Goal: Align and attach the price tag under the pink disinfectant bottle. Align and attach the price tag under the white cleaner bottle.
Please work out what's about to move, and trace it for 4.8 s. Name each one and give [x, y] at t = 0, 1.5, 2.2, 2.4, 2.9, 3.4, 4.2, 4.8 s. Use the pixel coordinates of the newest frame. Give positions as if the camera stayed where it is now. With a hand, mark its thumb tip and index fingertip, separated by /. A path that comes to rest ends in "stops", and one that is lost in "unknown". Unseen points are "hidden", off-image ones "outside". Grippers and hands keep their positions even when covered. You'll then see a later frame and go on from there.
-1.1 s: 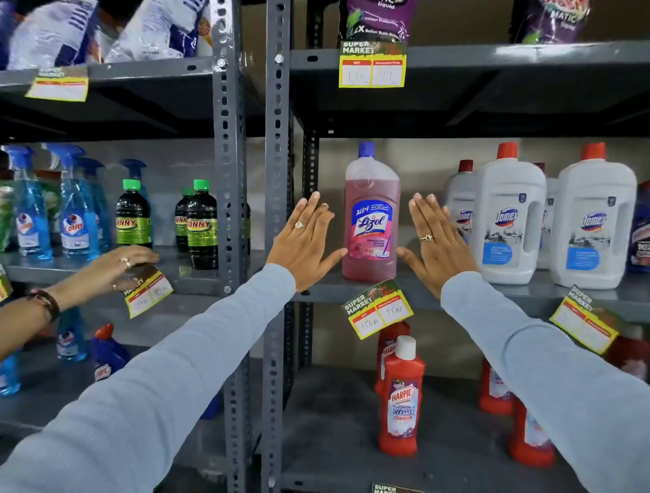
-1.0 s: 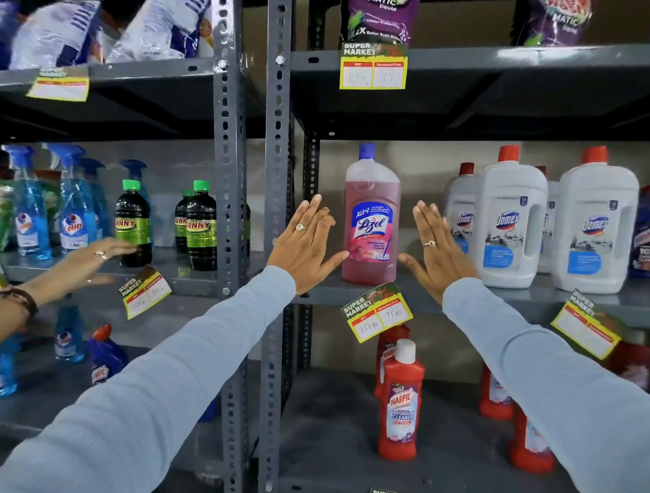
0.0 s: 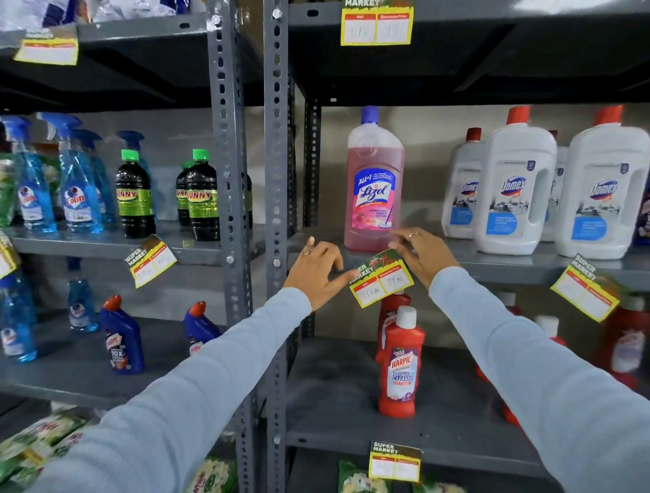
yellow supermarket price tag: [588, 289] [588, 289] [588, 289] [588, 289] [588, 289] [588, 289] [596, 313] [609, 300]
left hand: [355, 272]/[335, 273] [351, 264]/[343, 271] [350, 257]/[339, 261] [364, 258]/[345, 254] [377, 262]/[356, 251] [586, 287]/[573, 251] [582, 290]/[580, 295] [588, 282]/[595, 288]
right hand: [392, 244]/[393, 234] [383, 265]/[395, 271] [382, 262]/[399, 270] [385, 262]/[402, 259] [412, 263]/[412, 256] [633, 295]/[649, 301] [612, 294]/[610, 298] [616, 276]/[621, 287]

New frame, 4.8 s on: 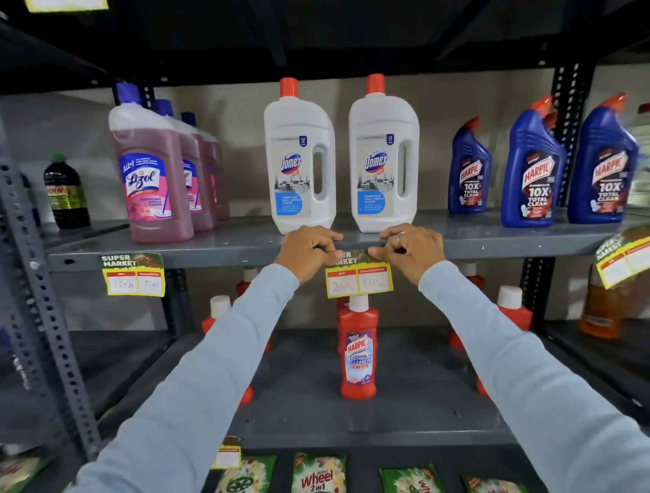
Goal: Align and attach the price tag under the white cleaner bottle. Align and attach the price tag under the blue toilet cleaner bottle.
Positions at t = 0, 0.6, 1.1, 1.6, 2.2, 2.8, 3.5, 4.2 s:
yellow supermarket price tag: [625, 257] [625, 257] [625, 257] [625, 257] [625, 257] [615, 260] [604, 275] [605, 260]
left hand: [341, 257]/[337, 263] [342, 246]/[340, 252] [354, 251]/[339, 232] [363, 242]/[354, 243] [484, 258]/[477, 226] [610, 240]/[585, 242] [604, 263]/[589, 262] [611, 238]/[578, 238]
right hand: [371, 248]/[382, 258] [373, 246]/[386, 256] [372, 245]/[395, 262] [379, 245]/[391, 246] [519, 265]/[495, 240] [643, 232]/[643, 236] [639, 259]/[629, 254] [643, 241]/[640, 237]

